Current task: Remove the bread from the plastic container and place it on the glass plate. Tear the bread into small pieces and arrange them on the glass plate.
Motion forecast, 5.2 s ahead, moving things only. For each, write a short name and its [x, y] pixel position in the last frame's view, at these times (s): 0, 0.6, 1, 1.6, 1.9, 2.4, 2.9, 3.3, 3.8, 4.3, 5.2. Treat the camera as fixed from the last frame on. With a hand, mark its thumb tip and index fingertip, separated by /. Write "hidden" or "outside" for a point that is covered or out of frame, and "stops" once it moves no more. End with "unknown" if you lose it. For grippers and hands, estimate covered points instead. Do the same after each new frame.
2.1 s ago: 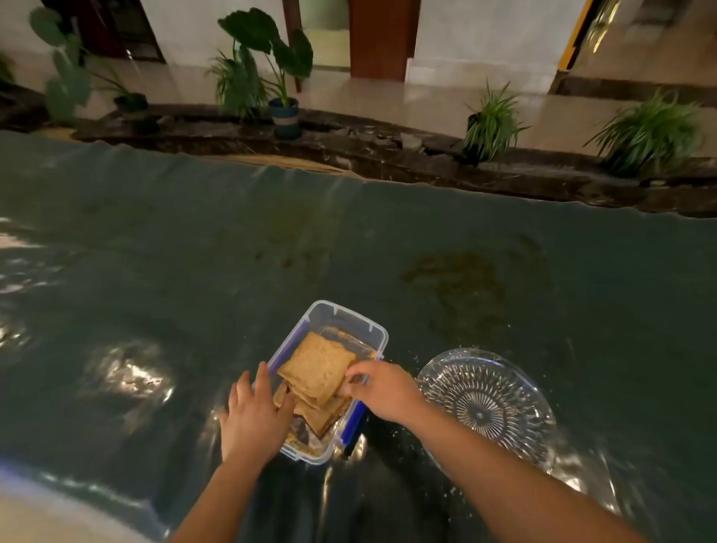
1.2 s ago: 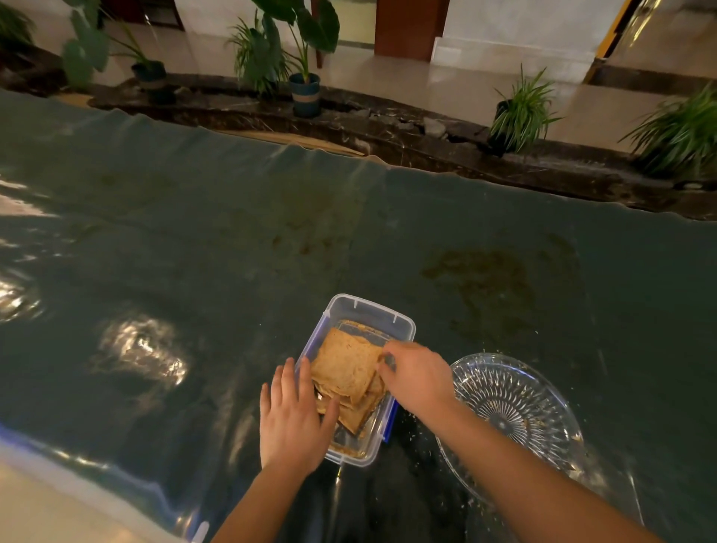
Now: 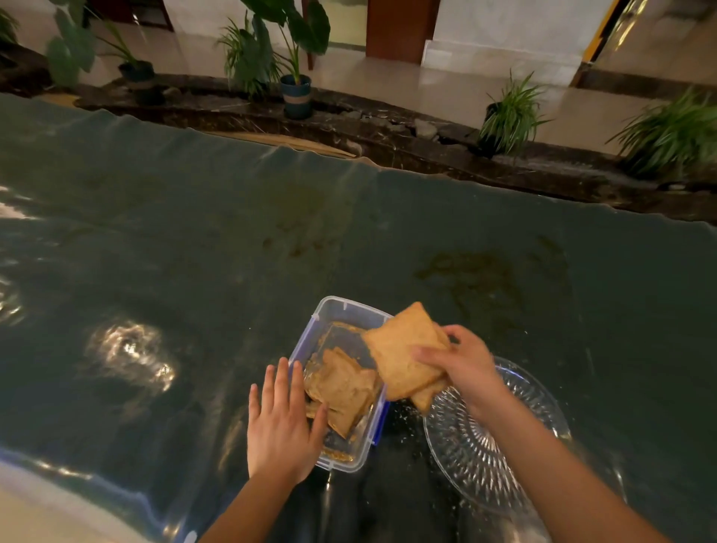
smooth bread slice: [403, 349] [482, 394] [492, 388] stops
smooth bread slice: [427, 394] [492, 437] hidden hidden hidden hidden hidden hidden hidden hidden hidden
cracked bread slice: [341, 384] [341, 384] [341, 384] [322, 398] [324, 395] [324, 392] [328, 379] [359, 350] [481, 373] [516, 442] [523, 441]
left hand: [322, 401]/[291, 364] [321, 401]/[290, 364] [320, 399]/[290, 364] [322, 398]/[290, 362] [322, 398]/[292, 362] [322, 398]/[293, 363] [323, 399]/[292, 363] [323, 398]/[293, 362] [323, 398]/[294, 361] [323, 399]/[294, 361] [459, 424]/[453, 392]
right hand: [419, 357]/[435, 342] [494, 407]/[510, 400] [415, 362]/[418, 339] [324, 394]/[345, 347] [324, 391]/[342, 354] [327, 382]/[338, 353] [325, 366]/[340, 341] [359, 334]/[379, 316] [473, 356]/[492, 344] [506, 423]/[527, 413] [525, 437]/[538, 413]

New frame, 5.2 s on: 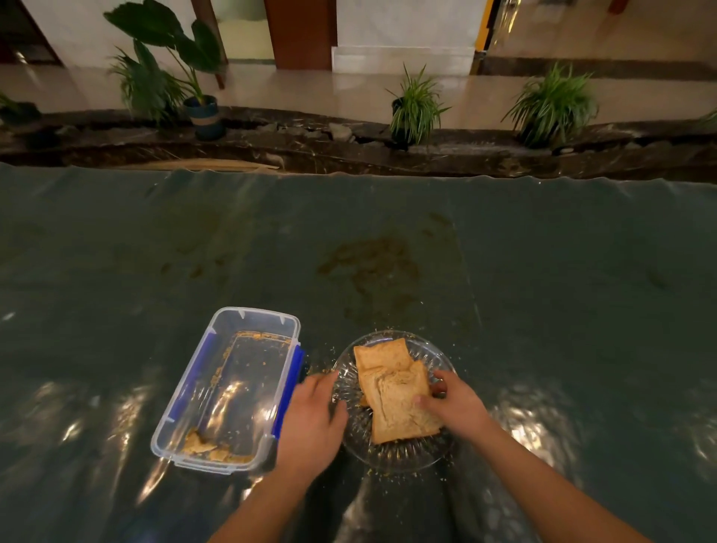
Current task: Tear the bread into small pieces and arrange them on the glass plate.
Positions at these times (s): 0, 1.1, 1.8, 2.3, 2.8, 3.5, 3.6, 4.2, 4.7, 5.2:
smooth bread slice: hidden hidden hidden [395, 385] [395, 385] [402, 386] [402, 387] [396, 387] [395, 389] [394, 400]
cracked bread slice: [400, 401] [394, 369] [396, 371] [402, 390] [416, 420] [417, 411] stops
left hand: [345, 400]/[340, 373] [373, 361]/[376, 354] [383, 381]/[371, 356] [385, 399]/[374, 371] [391, 421]/[375, 402] [376, 370]/[374, 371] [380, 373]/[376, 372] [378, 390]/[372, 371] [375, 393]/[375, 380] [373, 406]/[374, 387]
right hand: [414, 398]/[429, 374] [404, 385]/[421, 367] [400, 389]/[416, 367] [408, 411]/[419, 383] [416, 419]/[428, 396] [420, 354]/[428, 353] [408, 348]/[418, 349] [404, 343]/[407, 345] [420, 364]/[428, 363] [409, 402]/[420, 394]

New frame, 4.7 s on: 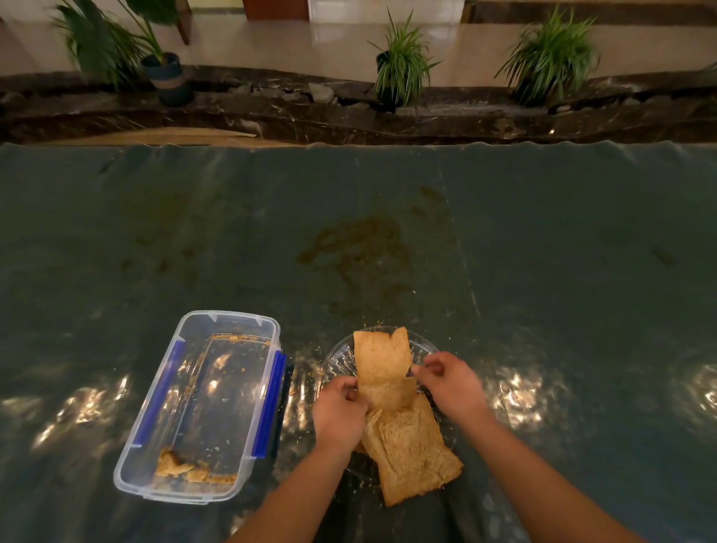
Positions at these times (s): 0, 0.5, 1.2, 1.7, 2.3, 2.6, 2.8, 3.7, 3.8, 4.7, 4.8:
smooth bread slice: [389, 394] [388, 407] [386, 400] [387, 402] [394, 407] [391, 404] [392, 402] [386, 406] [385, 406] [383, 413] [383, 413]
cracked bread slice: [410, 448] [410, 448] [410, 448] [410, 448] [410, 448] [410, 448] [410, 448] [410, 448] [410, 448] [414, 486] [416, 487]
left hand: [367, 399]/[367, 386] [364, 414]/[365, 392] [361, 401]/[359, 379] [360, 387]/[359, 380] [364, 380]/[363, 373] [364, 387]/[374, 392] [368, 388]/[373, 400] [362, 400]/[366, 390] [361, 400]/[364, 388] [368, 469]/[372, 470] [371, 466]/[377, 471]
right hand: [415, 365]/[423, 362] [404, 409]/[416, 399] [401, 399]/[406, 387] [403, 387]/[408, 378] [412, 394]/[417, 392] [408, 376]/[403, 379] [410, 373]/[401, 371] [408, 397]/[406, 382] [410, 397]/[412, 380] [419, 457]/[430, 433] [421, 456]/[433, 435]

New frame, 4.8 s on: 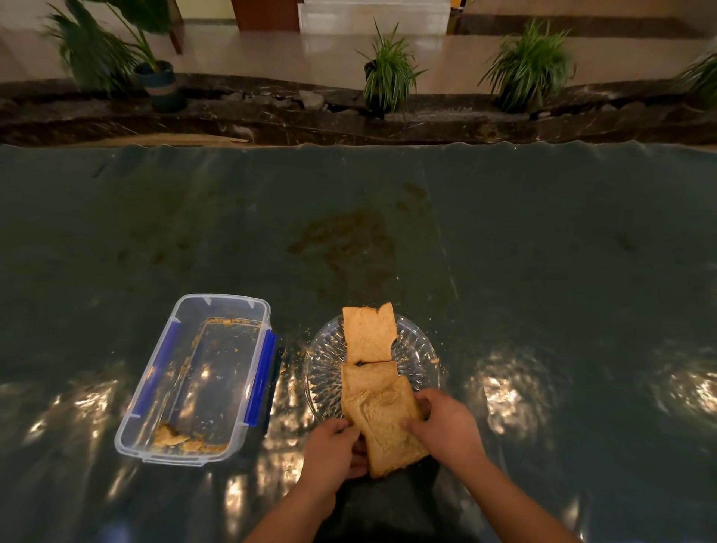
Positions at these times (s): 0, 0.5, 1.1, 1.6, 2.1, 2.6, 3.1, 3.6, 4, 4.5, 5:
cracked bread slice: [388, 424] [392, 417] [408, 386] [404, 356] stops
smooth bread slice: hidden hidden [401, 433] [401, 433] [401, 433] [401, 433] [401, 433] [401, 433] [395, 429] [379, 449] [344, 371]
left hand: [355, 430]/[360, 434] [361, 448]/[356, 429] [388, 414]/[398, 408] [390, 369]/[388, 355] [380, 359]/[384, 354] [377, 359]/[382, 359] [373, 347]/[384, 331] [372, 357]/[372, 337] [370, 440]/[361, 423] [363, 445]/[361, 431] [328, 366]/[324, 351]
right hand: [401, 421]/[412, 403] [414, 402]/[421, 397] [414, 389]/[425, 375] [415, 358]/[422, 344] [419, 349]/[424, 343] [427, 349]/[427, 344] [425, 339]/[425, 331] [435, 353]/[439, 338] [421, 423]/[431, 419] [394, 459]/[408, 440] [366, 384]/[372, 367]

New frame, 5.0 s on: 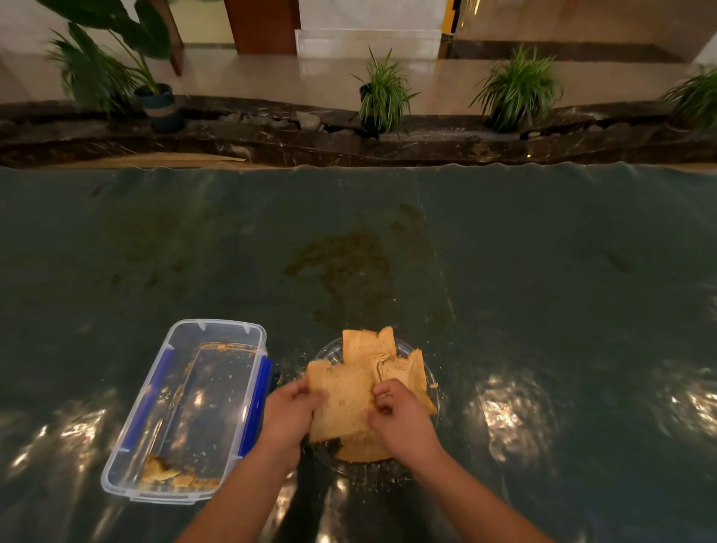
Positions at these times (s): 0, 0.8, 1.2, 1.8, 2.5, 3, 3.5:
cracked bread slice: [408, 377] [408, 377] [397, 383] [397, 386] [393, 389] stops
left hand: [325, 395]/[321, 378] [322, 392]/[314, 372] [339, 402]/[321, 371] [341, 415]/[337, 378] [359, 421]/[369, 388] [359, 427]/[368, 389] [340, 415]/[334, 380]
right hand: [364, 414]/[370, 395] [369, 395]/[367, 391] [419, 396]/[421, 380] [407, 408]/[410, 390] [399, 394]/[405, 364] [398, 404]/[404, 382] [413, 401]/[413, 386]

